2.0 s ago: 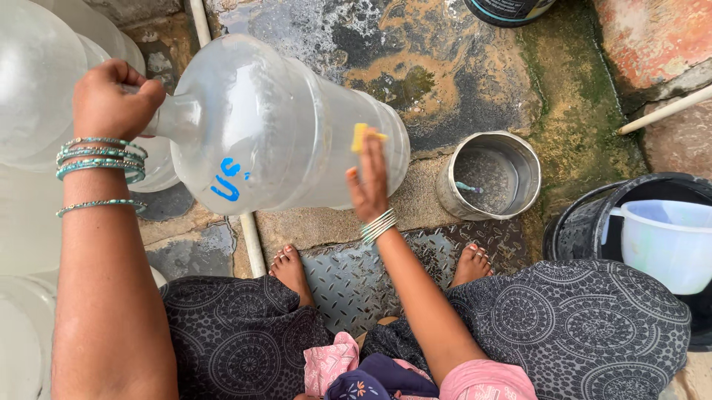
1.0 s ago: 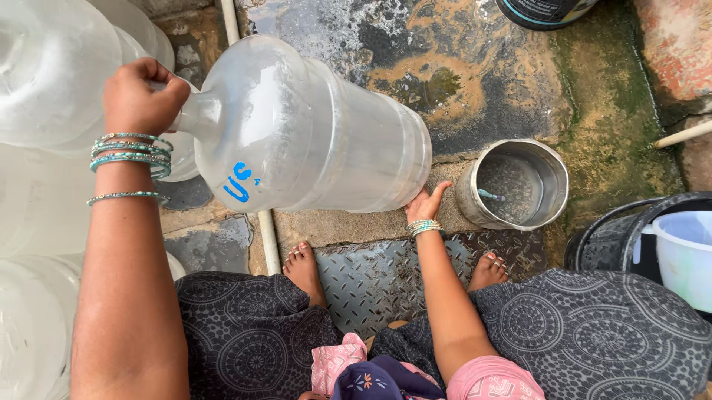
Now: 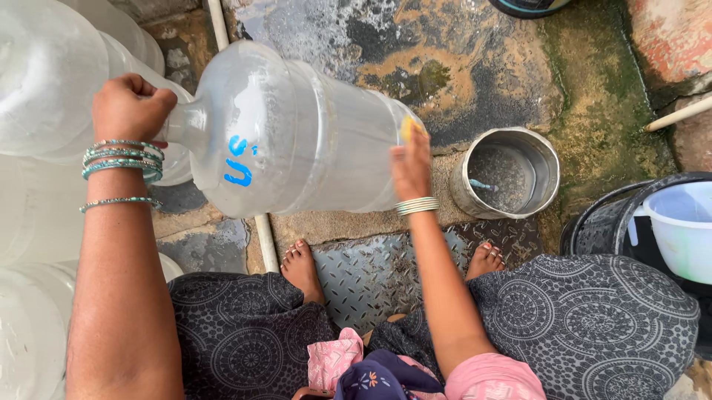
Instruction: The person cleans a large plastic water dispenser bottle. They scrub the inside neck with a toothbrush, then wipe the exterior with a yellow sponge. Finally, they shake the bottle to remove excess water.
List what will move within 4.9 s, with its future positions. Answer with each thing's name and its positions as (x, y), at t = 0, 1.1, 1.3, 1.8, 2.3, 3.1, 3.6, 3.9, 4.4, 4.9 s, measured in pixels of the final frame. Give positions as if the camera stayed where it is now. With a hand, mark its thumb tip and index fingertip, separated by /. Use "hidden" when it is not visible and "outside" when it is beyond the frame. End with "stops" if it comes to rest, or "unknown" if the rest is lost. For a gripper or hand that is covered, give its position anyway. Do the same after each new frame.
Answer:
large clear plastic water bottle with blue US lettering: (300, 136) (299, 134) (296, 142) (289, 160) (283, 162) (287, 149) (293, 129) (293, 131) (296, 128) (299, 138)
yellow sponge: (411, 129) (341, 147) (340, 141) (271, 210) (339, 101) (413, 153) (359, 147) (417, 148) (395, 140) (376, 134)
left hand: (167, 97)/(159, 107) (201, 96)/(166, 83) (208, 107)/(175, 92) (211, 107)/(187, 89) (217, 109)/(190, 91) (215, 101)/(181, 85) (201, 93)/(167, 88) (200, 91)/(169, 88) (189, 93)/(163, 93) (180, 98)/(151, 107)
right hand: (389, 147)/(409, 120) (316, 204)/(345, 146) (315, 184)/(338, 129) (231, 259)/(257, 196) (354, 107)/(346, 78) (402, 162)/(417, 138) (336, 184)/(365, 142) (401, 150)/(418, 135) (382, 154)/(398, 139) (456, 161)/(418, 157)

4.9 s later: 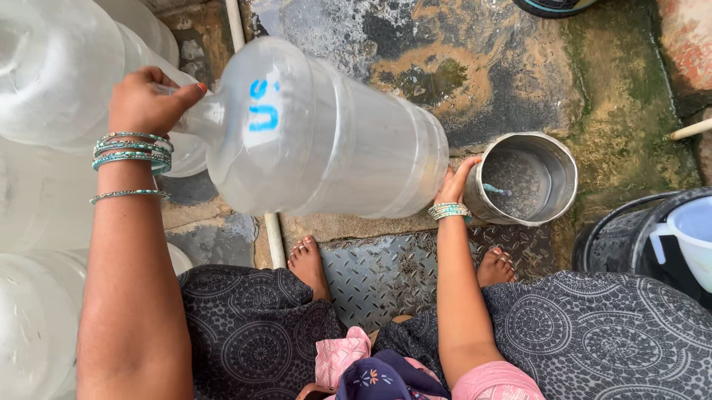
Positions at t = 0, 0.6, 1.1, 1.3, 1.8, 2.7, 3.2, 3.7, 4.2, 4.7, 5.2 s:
large clear plastic water bottle with blue US lettering: (317, 136) (318, 131) (317, 132) (319, 127) (316, 123) (315, 121) (318, 120) (320, 120) (315, 120) (311, 138) (305, 137)
yellow sponge: (397, 134) (366, 124) (443, 132) (373, 122) (435, 124) (339, 159) (447, 153) (450, 135) (326, 168) (351, 62) (342, 71)
left hand: (199, 94)/(170, 102) (194, 95)/(172, 108) (199, 97)/(171, 106) (195, 92)/(169, 94) (188, 89)/(170, 94) (193, 87)/(171, 89) (192, 86)/(172, 93) (205, 89)/(187, 89) (204, 86)/(183, 85) (213, 84)/(195, 78) (207, 90)/(191, 84)
right hand: (478, 162)/(437, 156) (354, 176)/(364, 121) (415, 134)/(439, 118) (344, 165)/(378, 121) (402, 137)/(427, 112) (318, 212)/(347, 157) (433, 153)/(447, 144) (451, 142)/(452, 128) (301, 213)/(327, 160) (349, 80)/(353, 62) (338, 104)/(343, 66)

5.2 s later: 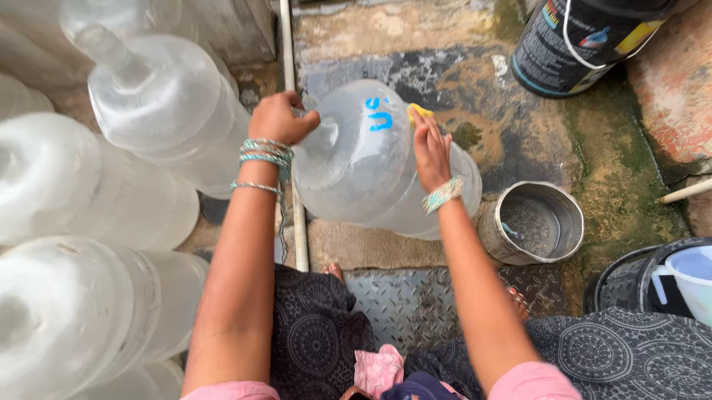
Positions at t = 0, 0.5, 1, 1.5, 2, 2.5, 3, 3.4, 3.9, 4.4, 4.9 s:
large clear plastic water bottle with blue US lettering: (378, 161) (386, 164) (380, 172) (385, 165) (389, 159) (389, 155) (397, 167) (395, 166) (388, 163) (386, 159) (383, 155)
yellow sponge: (419, 113) (406, 152) (380, 202) (430, 129) (444, 143) (426, 195) (444, 137) (433, 137) (417, 148) (468, 161) (472, 169)
left hand: (312, 117)/(297, 112) (318, 121)/(302, 115) (321, 123)/(304, 115) (323, 119)/(305, 114) (323, 116)/(304, 113) (322, 115)/(301, 112) (325, 120)/(312, 116) (324, 121)/(314, 115) (309, 118)/(297, 114) (305, 118)/(288, 118) (305, 117)/(288, 119)
right hand: (419, 135)/(415, 111) (375, 189)/(399, 147) (341, 245)/(365, 199) (421, 155)/(428, 128) (434, 164)/(443, 139) (389, 228)/(425, 188) (429, 163)/(441, 131) (422, 163)/(430, 137) (416, 174)/(418, 147) (448, 172)/(455, 153) (445, 184)/(466, 162)

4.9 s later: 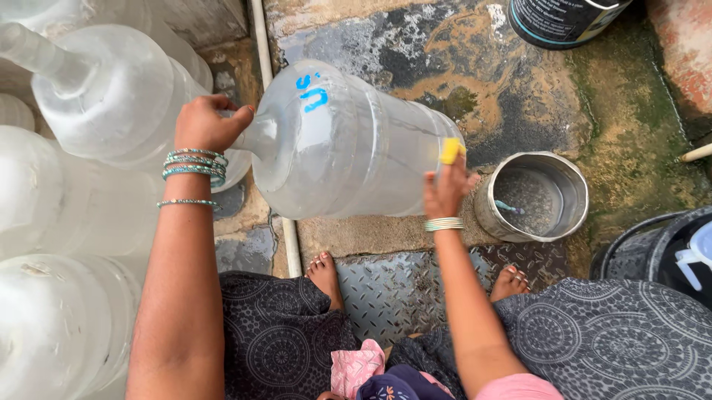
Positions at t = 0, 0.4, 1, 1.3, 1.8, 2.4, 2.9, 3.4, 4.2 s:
large clear plastic water bottle with blue US lettering: (347, 144) (353, 143) (354, 148) (351, 146) (351, 138) (337, 142) (321, 142) (299, 154) (313, 182)
yellow sponge: (452, 151) (375, 162) (454, 192) (447, 144) (448, 147) (333, 172) (312, 101) (333, 89) (349, 136)
left hand: (250, 112)/(235, 114) (254, 108)/(238, 109) (251, 107)/(229, 109) (253, 100)/(222, 96) (259, 101)/(242, 99) (273, 101)/(255, 96) (276, 98)/(261, 94) (288, 120)/(272, 86) (258, 88)/(246, 91)
right hand: (420, 172)/(447, 142) (346, 218)/(370, 159) (497, 183)/(455, 180) (448, 153)/(446, 144) (438, 162)/(453, 145) (311, 235)/(316, 166) (279, 169)/(296, 118) (297, 148)/(320, 89) (342, 181)/(351, 126)

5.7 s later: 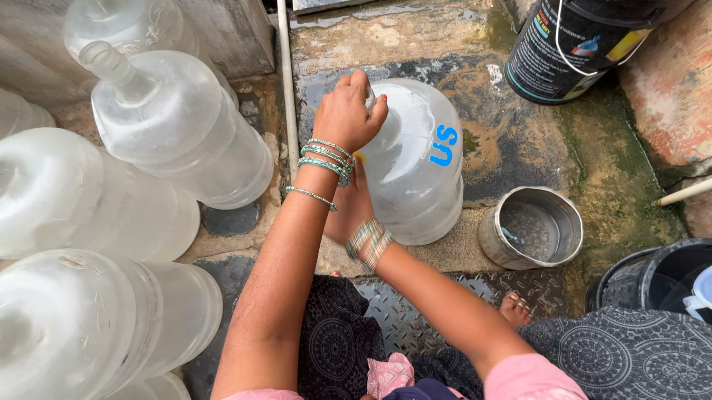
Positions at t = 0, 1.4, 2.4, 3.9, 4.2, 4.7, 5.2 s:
large clear plastic water bottle with blue US lettering: (400, 160) (398, 158) (404, 154) (396, 145) (399, 144) (410, 148) (443, 143)
yellow sponge: (359, 160) (461, 131) (462, 160) (455, 150) (465, 150) (481, 150) (470, 72)
left hand: (382, 97)/(361, 93) (368, 107)/(356, 99) (355, 111)/(347, 105) (337, 110)/(333, 106) (344, 105)/(335, 100) (400, 104)/(376, 78) (467, 128)/(446, 71)
right hand: (301, 204)/(318, 156) (486, 155)/(464, 129) (457, 190)/(460, 157) (466, 173)/(452, 149) (492, 214)/(450, 211) (503, 172)/(482, 152) (438, 105)/(465, 70)

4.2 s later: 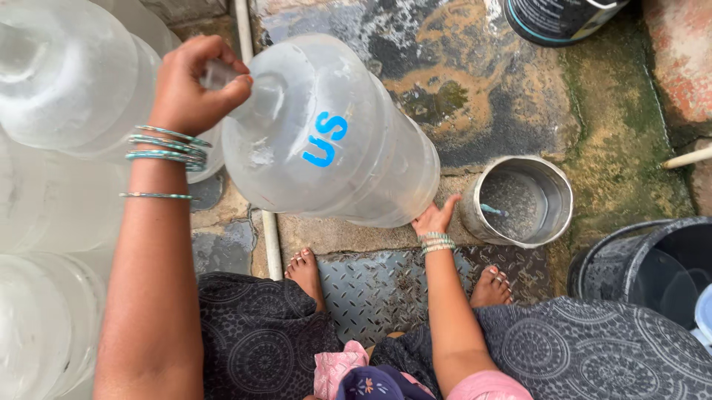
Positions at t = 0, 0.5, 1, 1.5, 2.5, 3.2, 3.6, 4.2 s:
large clear plastic water bottle with blue US lettering: (325, 129) (329, 139) (376, 128) (292, 179) (307, 203) (292, 209) (274, 179) (263, 165)
yellow sponge: (417, 129) (435, 131) (398, 36) (288, 128) (288, 169) (294, 171) (324, 194) (287, 212)
left hand: (245, 82)/(233, 74) (309, 82)/(276, 45) (381, 122)/(353, 39) outside/(81, 352) outside (286, 318)/(263, 251) (319, 155)/(289, 122) (291, 140)/(275, 109)
right hand: (462, 192)/(420, 186) (453, 163)/(440, 130) (360, 82)/(395, 31) (283, 187)/(300, 127) (262, 223)/(276, 175) (287, 234)/(289, 171) (260, 272)/(297, 190) (255, 276)/(263, 216)

